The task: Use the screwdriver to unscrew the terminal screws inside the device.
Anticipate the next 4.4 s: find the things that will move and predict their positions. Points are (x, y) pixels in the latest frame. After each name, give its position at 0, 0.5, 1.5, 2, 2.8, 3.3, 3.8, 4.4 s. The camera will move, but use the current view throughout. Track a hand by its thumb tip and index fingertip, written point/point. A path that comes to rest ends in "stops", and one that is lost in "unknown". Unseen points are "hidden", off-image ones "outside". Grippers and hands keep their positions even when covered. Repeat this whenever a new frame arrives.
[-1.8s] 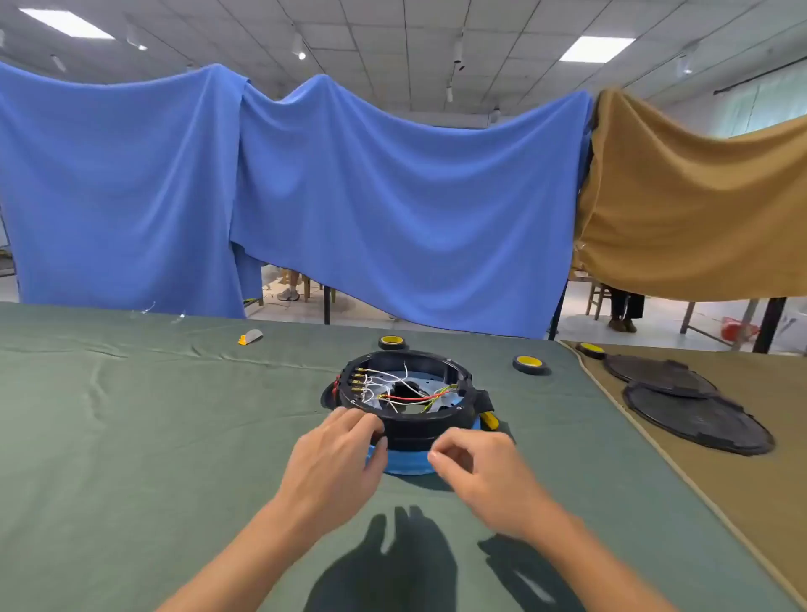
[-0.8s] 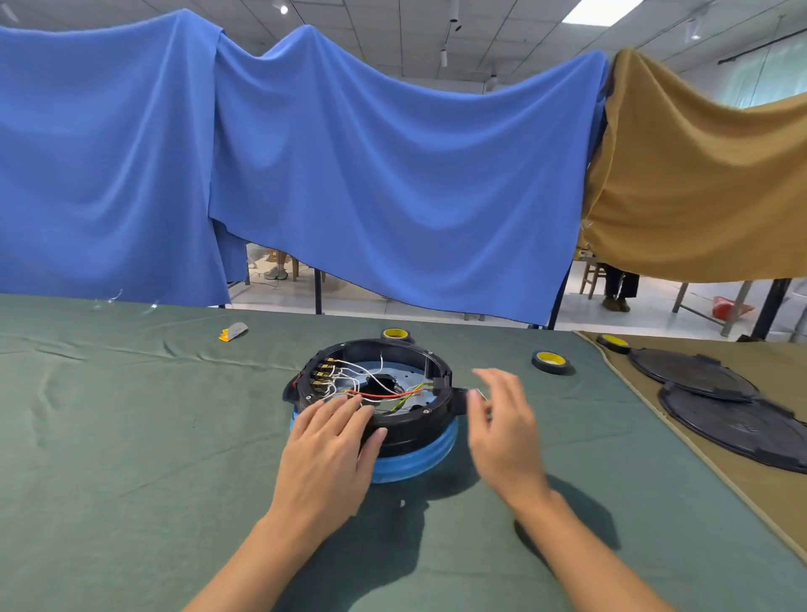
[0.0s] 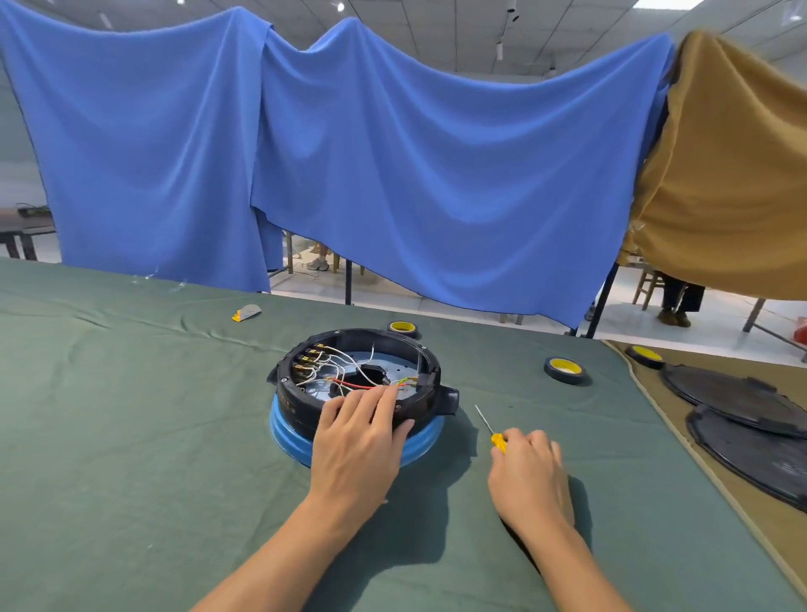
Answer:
round black and blue appliance: (358, 394) (388, 407) (388, 421) (398, 450) (374, 448) (378, 441) (375, 435) (375, 441)
yellow-handled screwdriver: (498, 439) (525, 412) (485, 447) (505, 398) (485, 431) (490, 443) (493, 422) (507, 418)
left hand: (399, 420)/(390, 396) (399, 405)/(387, 432) (372, 395)/(364, 379) (339, 422)/(354, 396) (462, 434)/(429, 447) (432, 463)/(406, 449) (462, 449)/(431, 448) (466, 450)/(439, 457)
right hand: (501, 438)/(503, 436) (530, 419)/(518, 414) (454, 444)/(491, 476) (488, 385)/(494, 405) (472, 414)/(466, 428) (473, 426)/(472, 442) (466, 405)/(473, 421) (511, 412)/(502, 423)

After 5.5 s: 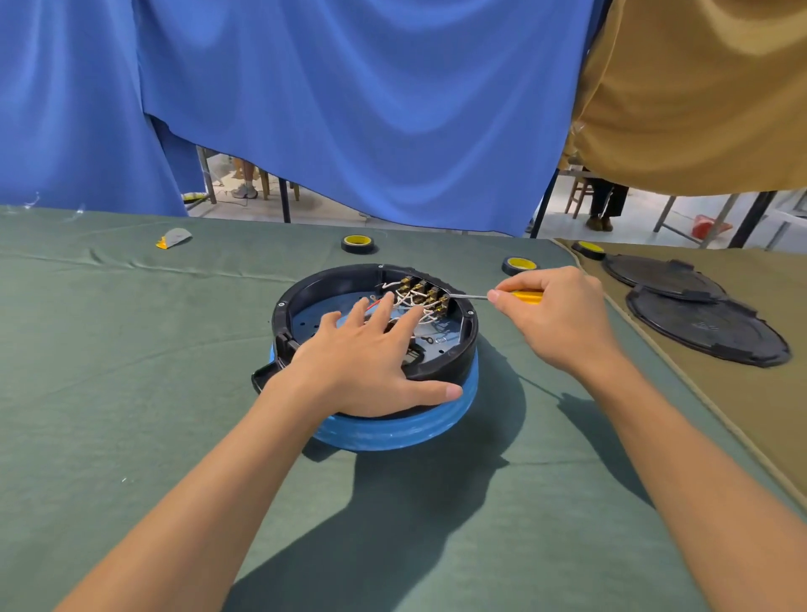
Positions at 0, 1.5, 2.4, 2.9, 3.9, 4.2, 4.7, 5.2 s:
round black and blue appliance: (376, 351) (380, 359) (375, 387) stops
yellow-handled screwdriver: (512, 297) (495, 288) (501, 291) (499, 288) (500, 289) (499, 292) (483, 285) (483, 282)
left hand: (456, 388)/(422, 306) (442, 296)/(426, 274) (444, 289)/(452, 300) (441, 291)/(450, 298) stops
right hand: (493, 285)/(493, 292) (490, 282)/(481, 289) (491, 289)/(484, 294) (492, 281)/(488, 289) (491, 283)/(488, 291) (488, 287)/(481, 293) (485, 276)/(469, 276) (476, 282)/(470, 287)

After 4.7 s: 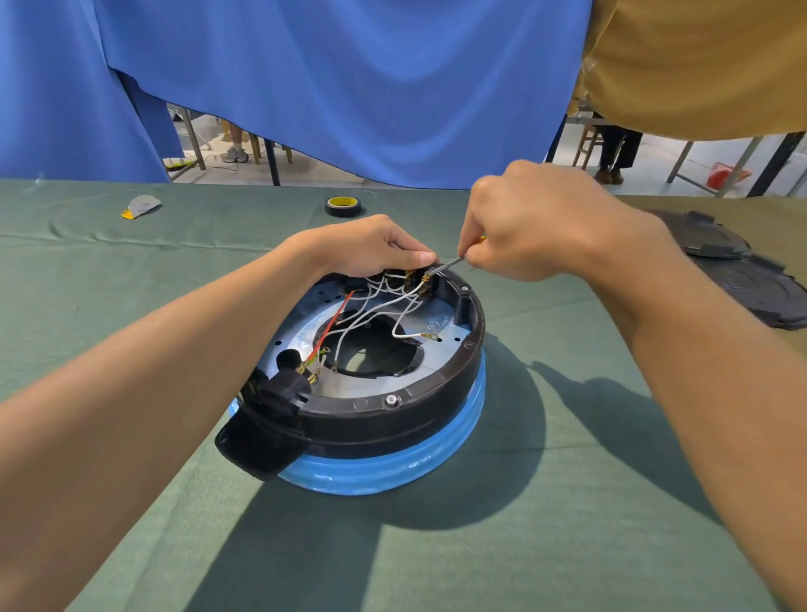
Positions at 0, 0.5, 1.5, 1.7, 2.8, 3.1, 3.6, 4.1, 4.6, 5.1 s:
yellow-handled screwdriver: (474, 249) (475, 244) (475, 244) (485, 251) (501, 272) (491, 282) (491, 282) (486, 254) stops
right hand: (476, 238)/(459, 238) (467, 244)/(460, 251) (465, 244)/(460, 251) (467, 254)/(455, 259) (482, 263)/(475, 266) (473, 275)/(468, 278) (473, 272)/(469, 277) (469, 257)/(454, 260) (474, 253)/(463, 259) (472, 256)/(465, 262)

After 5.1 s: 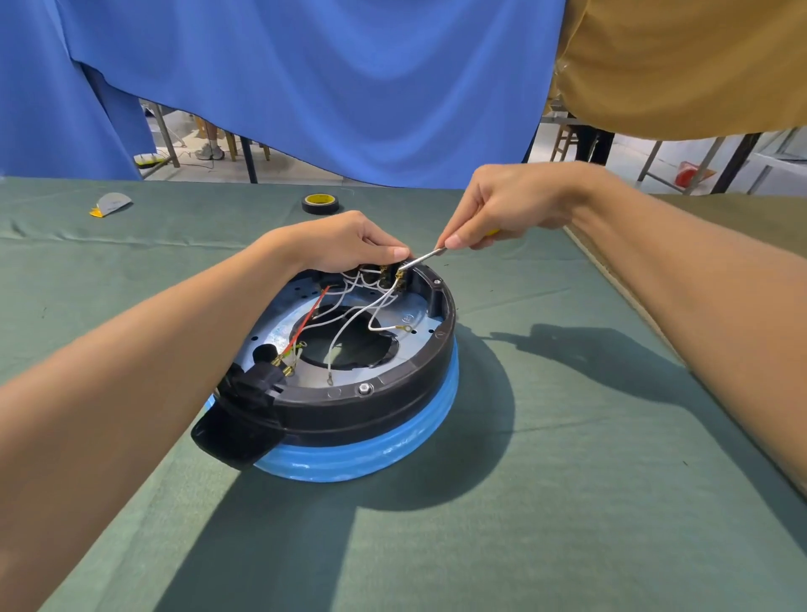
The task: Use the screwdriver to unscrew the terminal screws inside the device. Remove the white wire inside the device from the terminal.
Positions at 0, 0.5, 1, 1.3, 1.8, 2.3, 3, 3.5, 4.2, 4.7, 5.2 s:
round black and blue appliance: (338, 361) (339, 364) (336, 363) (338, 369) (332, 365) (334, 359) (334, 359) (334, 359) (334, 359) (330, 358) (334, 380)
yellow-handled screwdriver: (456, 244) (451, 245) (453, 232) (460, 257) (484, 308) (497, 304) (517, 244) (547, 267) (563, 302) (563, 271) (468, 273)
long white wire: (353, 317) (353, 317) (353, 317) (353, 317) (353, 317) (369, 330) (441, 240) (506, 255) (562, 294) (555, 315) (555, 315)
left hand: (404, 253)/(414, 257) (404, 252)/(414, 259) (403, 253)/(415, 261) (402, 255)/(412, 263) (409, 244)/(418, 245) (375, 325)/(350, 334) (446, 229)/(444, 252) (464, 232)/(459, 268) (464, 276)/(436, 259) (407, 268)/(368, 243) (376, 270)/(357, 255)
right hand: (444, 251)/(437, 257) (442, 249)/(433, 254) (444, 240)/(439, 254) (455, 256)/(446, 265) (466, 298)/(459, 300) (484, 288)/(474, 301) (477, 221)/(481, 246) (497, 283)/(502, 281) (572, 313)/(579, 323) (539, 272)/(550, 270) (451, 270)/(455, 275)

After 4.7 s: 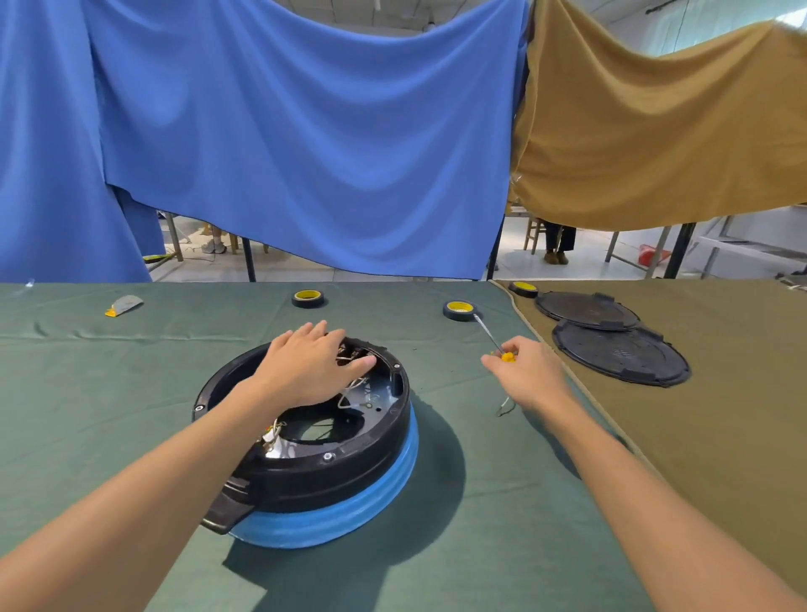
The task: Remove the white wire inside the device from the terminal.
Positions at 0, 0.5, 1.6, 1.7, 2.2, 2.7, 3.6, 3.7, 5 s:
round black and blue appliance: (304, 434) (306, 453) (308, 485) stops
yellow-handled screwdriver: (504, 353) (421, 358) (386, 353) (380, 352) (375, 332) (392, 349) (397, 363) (396, 363) (387, 337)
left hand: (372, 356)/(343, 335) (347, 358)/(333, 346) (329, 355)/(348, 355) stops
right hand: (485, 355)/(495, 352) (407, 356)/(411, 360) (380, 347)/(357, 348) (375, 344)/(353, 347) (374, 338)/(360, 346) (388, 345)/(365, 351) (392, 358)/(366, 360) (389, 358)/(364, 360) (380, 340)/(359, 342)

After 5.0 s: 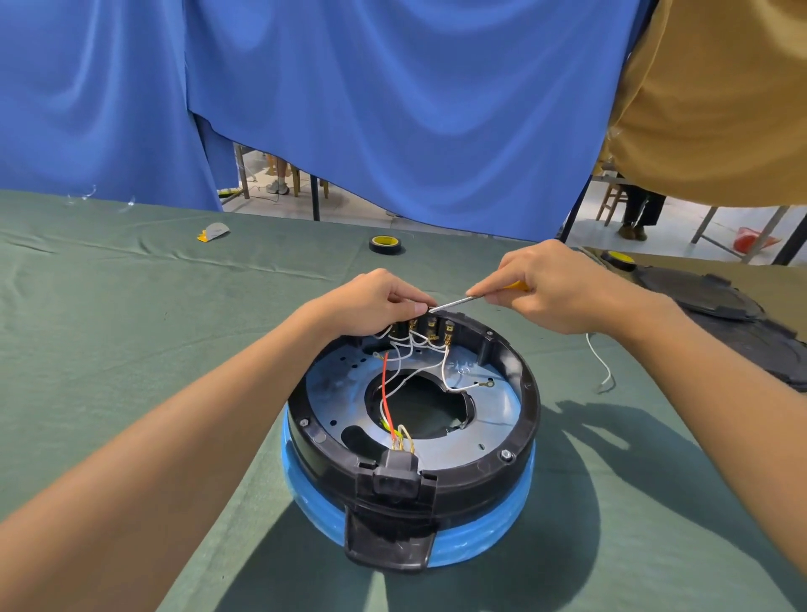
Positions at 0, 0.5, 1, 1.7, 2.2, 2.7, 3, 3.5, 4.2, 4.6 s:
yellow-handled screwdriver: (494, 291) (476, 305) (465, 308) (449, 291) (465, 331) (442, 325) (535, 251) (568, 325) (570, 294) (518, 303)
bent white wire: (411, 348) (411, 348) (411, 348) (411, 348) (411, 348) (422, 348) (497, 262) (548, 342) (546, 334) hidden
left hand: (422, 304)/(438, 302) (404, 307)/(416, 310) (406, 306)/(407, 305) (405, 306)/(425, 307) (406, 306)/(422, 307) (407, 305)/(418, 306) (407, 304)/(419, 306) (406, 304)/(420, 304) (408, 304)/(418, 303) (384, 307)/(393, 309)
right hand: (486, 294)/(462, 293) (467, 298)/(442, 299) (461, 300)/(439, 306) (452, 292)/(426, 301) (428, 349)/(432, 339) (421, 322)/(417, 322) (493, 260)/(498, 265) (547, 329)/(550, 332) (537, 304)/(552, 294) (480, 303)/(485, 309)

